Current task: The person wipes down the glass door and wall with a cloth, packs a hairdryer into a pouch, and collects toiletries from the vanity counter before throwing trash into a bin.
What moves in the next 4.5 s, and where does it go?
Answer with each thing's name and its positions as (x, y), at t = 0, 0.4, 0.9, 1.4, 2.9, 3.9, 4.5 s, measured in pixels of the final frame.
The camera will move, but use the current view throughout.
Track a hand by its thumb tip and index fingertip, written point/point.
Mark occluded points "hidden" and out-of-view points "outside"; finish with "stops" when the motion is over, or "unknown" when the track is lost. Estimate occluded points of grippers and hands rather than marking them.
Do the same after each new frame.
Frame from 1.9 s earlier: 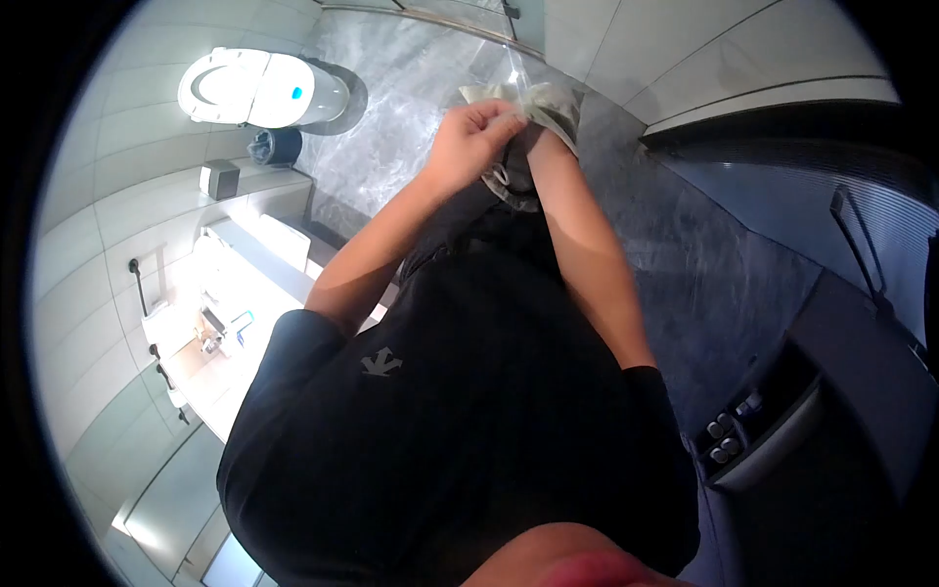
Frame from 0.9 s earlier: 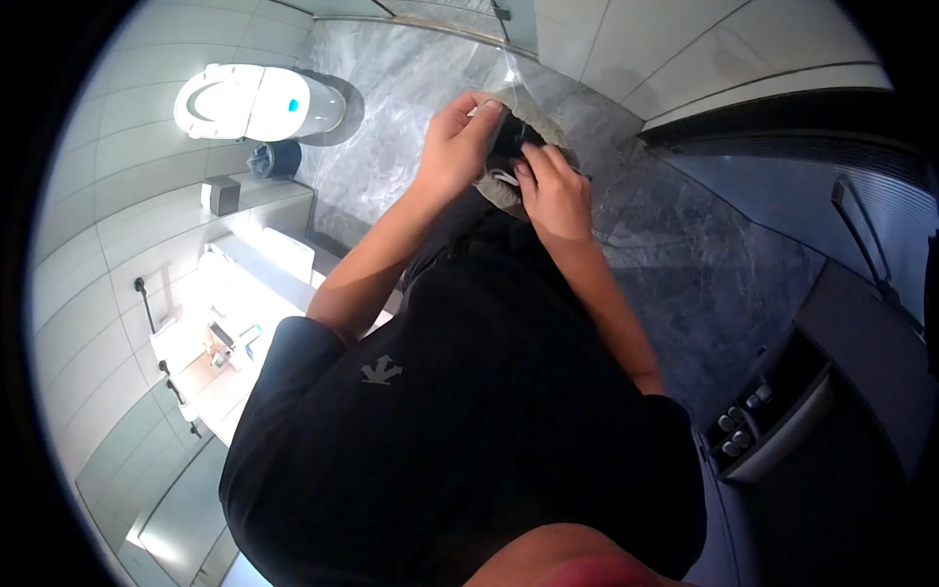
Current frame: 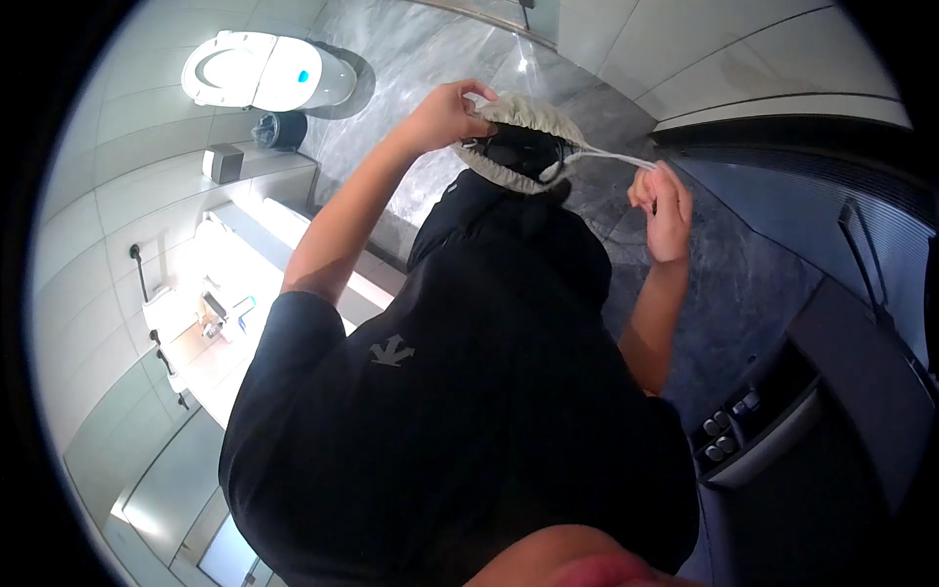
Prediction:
beige drawstring pouch: (522, 139) (532, 161) (539, 159) (539, 154) (351, 162) (456, 303) hidden
left hand: (487, 125)/(491, 103) (477, 190)/(473, 181) (509, 173)/(502, 181) (513, 156)/(517, 149) (376, 169)/(363, 151) (471, 305)/(476, 313) (478, 348)/(478, 361)
right hand: (650, 166)/(645, 195) (629, 184)/(626, 214) (616, 198)/(614, 226) (623, 171)/(619, 203) (371, 127)/(378, 157) (494, 278)/(480, 283) (516, 250)/(513, 252)

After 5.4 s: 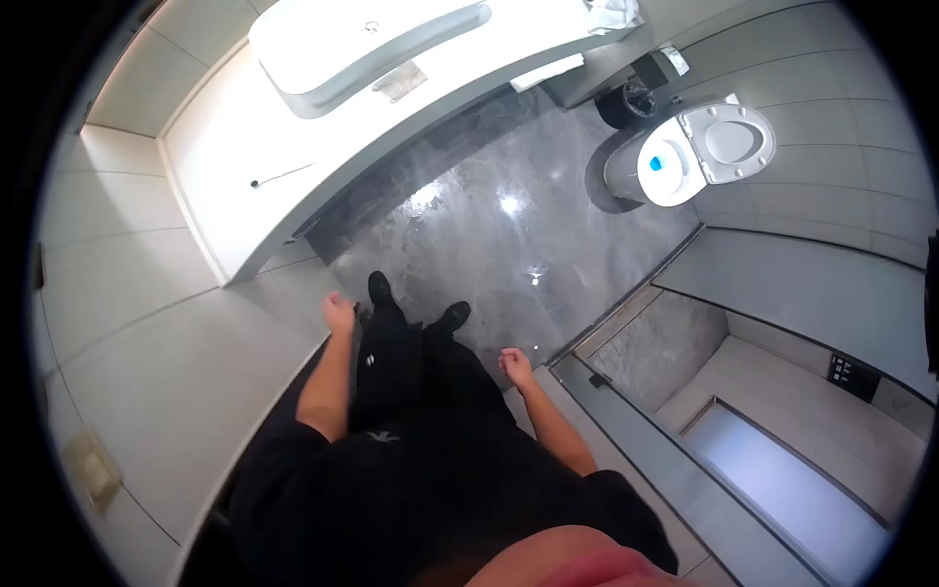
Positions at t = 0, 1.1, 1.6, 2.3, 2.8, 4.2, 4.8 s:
white toothbrush: (282, 175) (282, 175) (394, 137) (526, 13) (525, 20) outside (516, 38)
white plastic comb: hidden hidden outside (543, 19) (536, 56) (538, 40) (551, 69)
left hand: (345, 301)/(335, 295) (295, 149)/(296, 160) (416, 93)/(419, 96) outside outside outside (512, 8)/(526, 9)
right hand: (503, 355)/(501, 351) (587, 165)/(584, 169) outside outside outside outside outside

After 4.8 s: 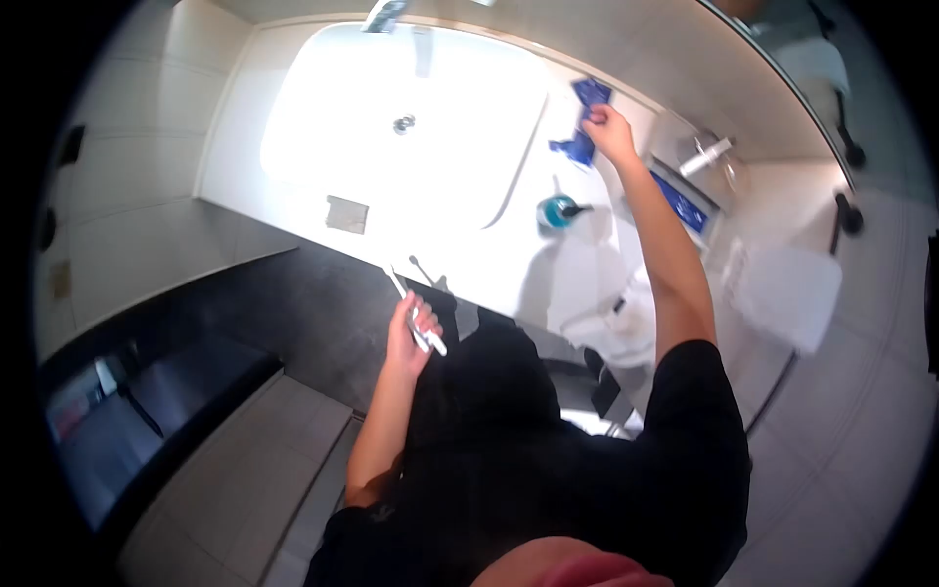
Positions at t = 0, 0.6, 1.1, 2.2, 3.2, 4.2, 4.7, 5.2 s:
white toothbrush: (408, 305) (406, 290) (468, 263) (407, 308) (412, 310) (383, 341) (396, 338) (411, 327)
white plastic comb: (434, 342) (445, 341) hidden (447, 355) (438, 353) (403, 381) (415, 381) (425, 374)
blue toiletry wrappers: (588, 117) (588, 117) (588, 117) (596, 118) (686, 142) (693, 168) (662, 185) (659, 189)
left hand: (407, 293)/(416, 307) (414, 283)/(421, 292) (469, 247)/(478, 255) (411, 302)/(418, 309) (417, 305)/(421, 313) (388, 337)/(392, 344) (401, 333)/(406, 340) (416, 324)/(420, 331)
right hand: (588, 124)/(595, 111) (587, 87)/(587, 82) (482, 304)/(472, 286) (588, 125)/(596, 121) (667, 156)/(671, 162) (684, 183)/(695, 181) (671, 206)/(673, 188) (671, 206)/(673, 190)

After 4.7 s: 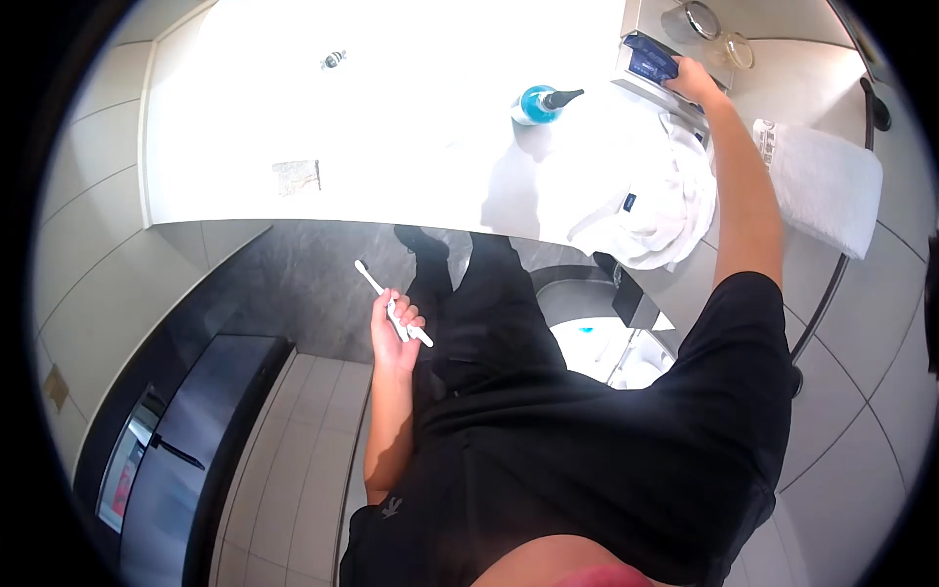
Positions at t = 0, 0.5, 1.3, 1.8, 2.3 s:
white toothbrush: (383, 298) (395, 281) (469, 341) (563, 392) (626, 314)
white plastic comb: (420, 335) (432, 321) (428, 371) (544, 395) hidden
blue toiletry wrappers: (653, 60) (649, 66) (584, 388) (578, 451) (575, 429)
white toothbrush with dark bristles: hidden hidden (604, 391) (585, 443) (589, 415)
left hand: (386, 292)/(394, 298) (399, 276)/(406, 283) (469, 337)/(476, 348) (575, 396)/(568, 396) (638, 311)/(629, 310)
right hand: (667, 83)/(666, 64) (668, 84)/(665, 67) (572, 369)/(587, 374) (580, 434)/(577, 437) (578, 409)/(582, 411)

